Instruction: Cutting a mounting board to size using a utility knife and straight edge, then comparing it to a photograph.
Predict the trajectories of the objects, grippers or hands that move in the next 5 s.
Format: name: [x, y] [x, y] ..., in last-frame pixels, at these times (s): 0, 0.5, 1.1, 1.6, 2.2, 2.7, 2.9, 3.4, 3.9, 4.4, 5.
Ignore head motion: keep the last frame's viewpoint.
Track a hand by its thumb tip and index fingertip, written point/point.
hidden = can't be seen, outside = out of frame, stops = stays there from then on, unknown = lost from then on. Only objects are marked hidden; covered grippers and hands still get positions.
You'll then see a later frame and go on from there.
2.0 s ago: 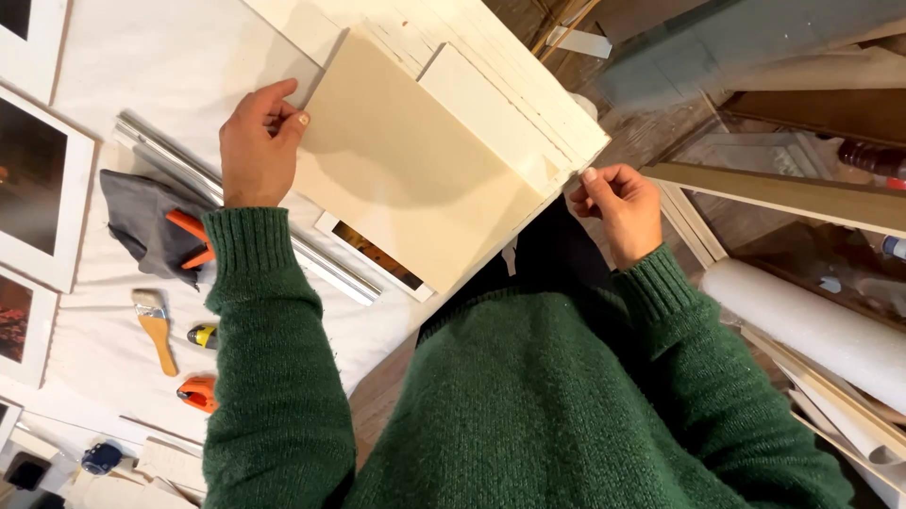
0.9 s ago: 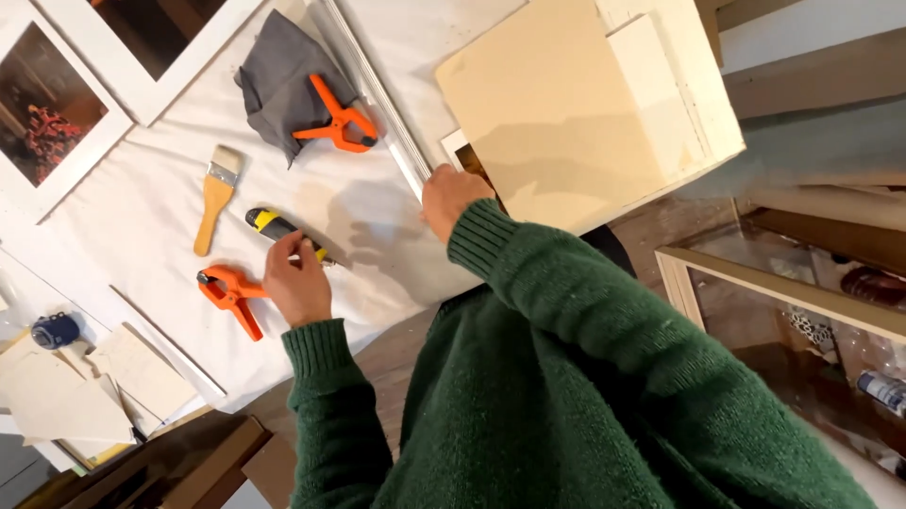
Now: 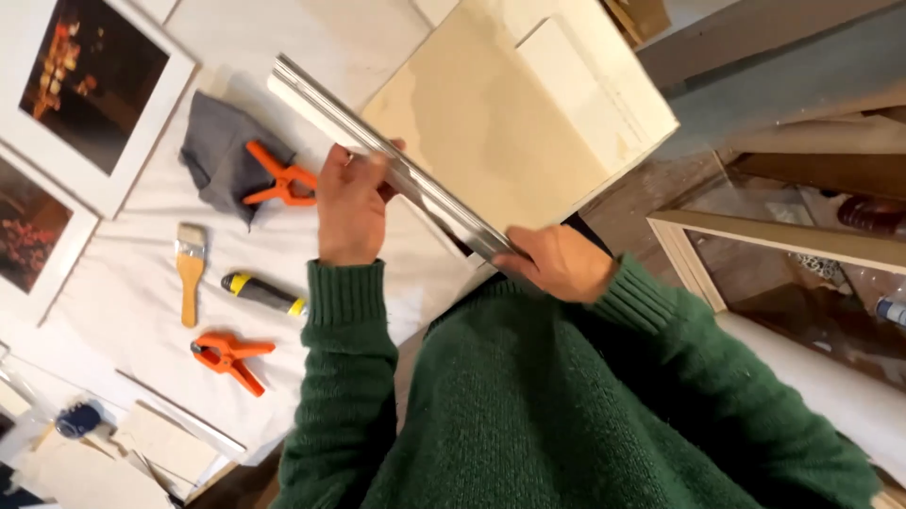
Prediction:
metal straight edge ruler: [394, 163] [499, 108] [524, 92] [535, 86] [533, 85] [531, 89] [531, 89] [531, 89] [531, 89] [535, 89] [527, 88]
yellow and black utility knife: [266, 294] [266, 294] [266, 294] [266, 294] [266, 294] [277, 293] [289, 285] [565, 219] [654, 198] [658, 185] [659, 201]
left hand: [367, 154]/[366, 135] [458, 77]/[450, 67] [490, 122]/[482, 95] [533, 178]/[520, 112] [515, 178]/[516, 112] [257, 273]/[211, 285] [293, 278]/[244, 280] [578, 246]/[596, 221] [555, 161]/[559, 132] [557, 160]/[543, 122] [564, 165]/[538, 119]
right hand: [496, 256]/[521, 248] [593, 236]/[585, 235] [602, 218]/[593, 220] [599, 216]/[592, 221] [600, 218]/[595, 227] [612, 247]/[603, 250] [592, 261]/[589, 263] [581, 262]/[569, 229] [605, 221]/[619, 219] [604, 206]/[617, 204] [652, 222]/[669, 185]

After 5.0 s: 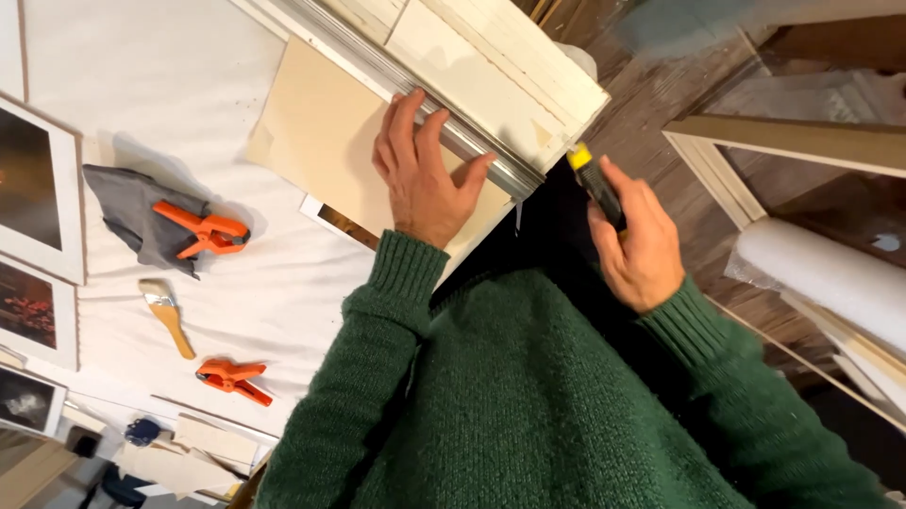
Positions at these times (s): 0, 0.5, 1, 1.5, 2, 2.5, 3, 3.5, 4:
metal straight edge ruler: [408, 88] [412, 84] [409, 85] [405, 84] [385, 83] [382, 87] [382, 86] [392, 86] [394, 87]
yellow and black utility knife: [597, 187] [581, 208] [581, 203] [576, 180] [433, 112] [427, 115] [448, 117] [565, 202] [568, 203]
left hand: [489, 155]/[441, 113] [498, 174]/[452, 116] [498, 176]/[451, 117] [499, 179]/[454, 118] [490, 178]/[447, 114] [492, 172]/[452, 129] [496, 177]/[452, 129] [500, 188]/[456, 127] [501, 187]/[455, 126]
right hand: [595, 211]/[608, 164] [594, 229]/[590, 179] [602, 224]/[588, 175] [590, 202]/[579, 152] [487, 134]/[464, 81] [487, 132]/[461, 82] [504, 139]/[483, 87] [587, 222]/[578, 173] [593, 224]/[579, 175]

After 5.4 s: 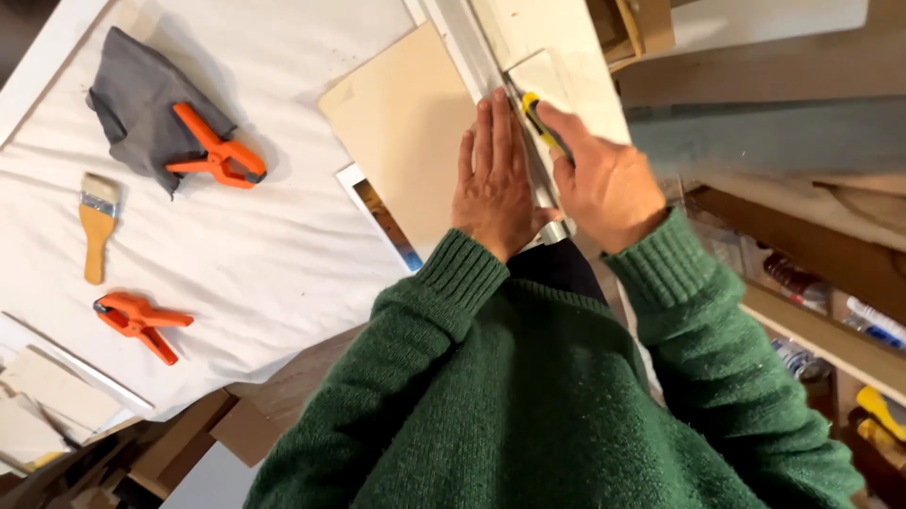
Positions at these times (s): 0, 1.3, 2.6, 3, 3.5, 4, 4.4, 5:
metal straight edge ruler: [490, 85] [535, 79] [526, 59] [519, 63] [526, 67] [523, 58] stops
yellow and black utility knife: [546, 127] [752, 295] [586, 97] [672, 273] [659, 210] [572, 86] [579, 99] [673, 246]
left hand: [561, 219]/[507, 108] [593, 189]/[532, 77] [597, 198]/[544, 83] [597, 198]/[540, 85] stops
right hand: [558, 154]/[548, 104] [734, 322]/[742, 278] [591, 122]/[583, 80] [680, 298]/[679, 253] [653, 227]/[673, 201] [577, 108]/[571, 56] [586, 126]/[574, 82] [669, 273]/[665, 231]

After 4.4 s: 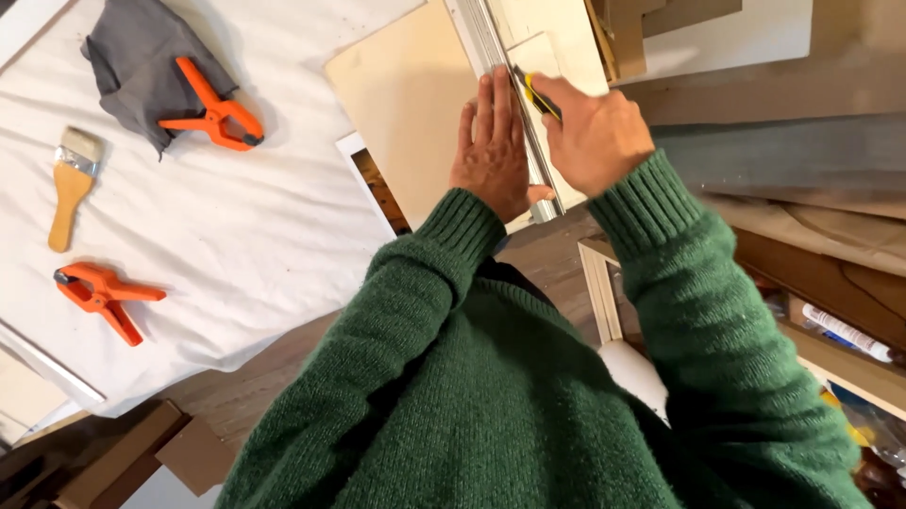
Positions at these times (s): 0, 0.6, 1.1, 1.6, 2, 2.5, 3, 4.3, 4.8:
yellow and black utility knife: [541, 98] [623, 240] [543, 84] [545, 108] [602, 251] [560, 120] [535, 77] [604, 195] [543, 79]
right hand: [547, 123]/[537, 82] [620, 265]/[616, 225] [542, 108]/[539, 60] [546, 129]/[539, 87] [607, 269]/[599, 236] [560, 139]/[557, 95] [535, 99]/[532, 55] [601, 210]/[600, 169] [543, 101]/[540, 53]

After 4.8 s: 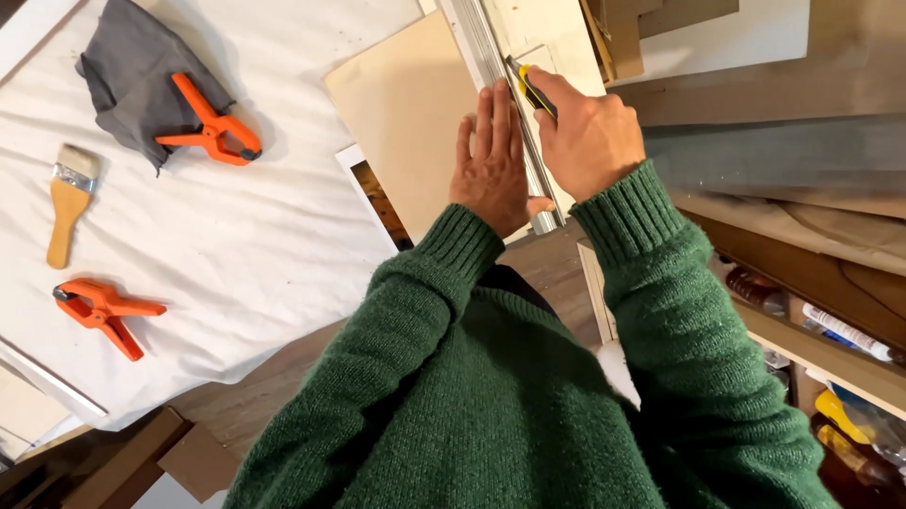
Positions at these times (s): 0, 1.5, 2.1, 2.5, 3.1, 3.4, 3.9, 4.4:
yellow and black utility knife: [537, 92] [541, 105] [550, 154] [582, 241] [593, 242] [590, 198] [560, 76] [601, 123]
left hand: [557, 207]/[505, 101] [553, 213]/[501, 105] [545, 202]/[506, 102] [549, 207]/[503, 100] [548, 199]/[498, 91] [550, 204]/[499, 95] [550, 209]/[503, 95] [375, 207]/[339, 185]
right hand: [537, 113]/[533, 66] [541, 126]/[540, 81] [550, 178]/[545, 138] [586, 262]/[578, 224] [595, 266]/[596, 226] [586, 212]/[592, 170] [546, 108]/[572, 71] [583, 141]/[606, 137]

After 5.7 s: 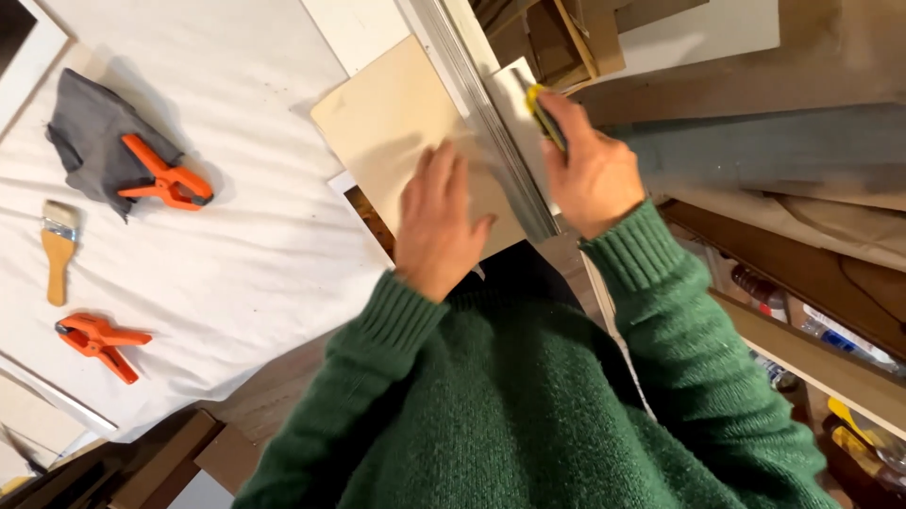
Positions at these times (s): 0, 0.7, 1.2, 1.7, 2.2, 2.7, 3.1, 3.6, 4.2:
metal straight edge ruler: [478, 99] [487, 84] [489, 84] [492, 84] [492, 90] [433, 160] [255, 286] [244, 315] [228, 339]
yellow and black utility knife: [546, 117] [522, 91] [590, 214] [638, 196] [612, 200] [529, 305] [386, 349] [268, 335] [268, 335]
beige cover sheet: [415, 153] [424, 145] [424, 145] [424, 145] [424, 145] [424, 145] [424, 145] [424, 145] [443, 165]
small photograph on white mounting board: [368, 219] [379, 208] [379, 208] [379, 208] [379, 208] [379, 208] [379, 208] [379, 208] [389, 237]
white mounting board strip: [527, 127] [531, 64] [531, 64] hidden hidden hidden hidden hidden hidden
left hand: [490, 217]/[453, 154] [546, 208]/[495, 104] [545, 204]/[494, 100] [548, 202]/[495, 98] [546, 191]/[494, 101] [452, 216]/[451, 186] [292, 346]/[281, 329] [250, 373]/[234, 367] [381, 255]/[369, 233]
right hand: [549, 139]/[557, 87] [531, 115]/[517, 73] [600, 239]/[584, 200] [604, 222]/[633, 212] [574, 221]/[596, 215] [532, 264]/[536, 251] [419, 304]/[439, 282] [354, 297]/[360, 269] [536, 169]/[549, 152]

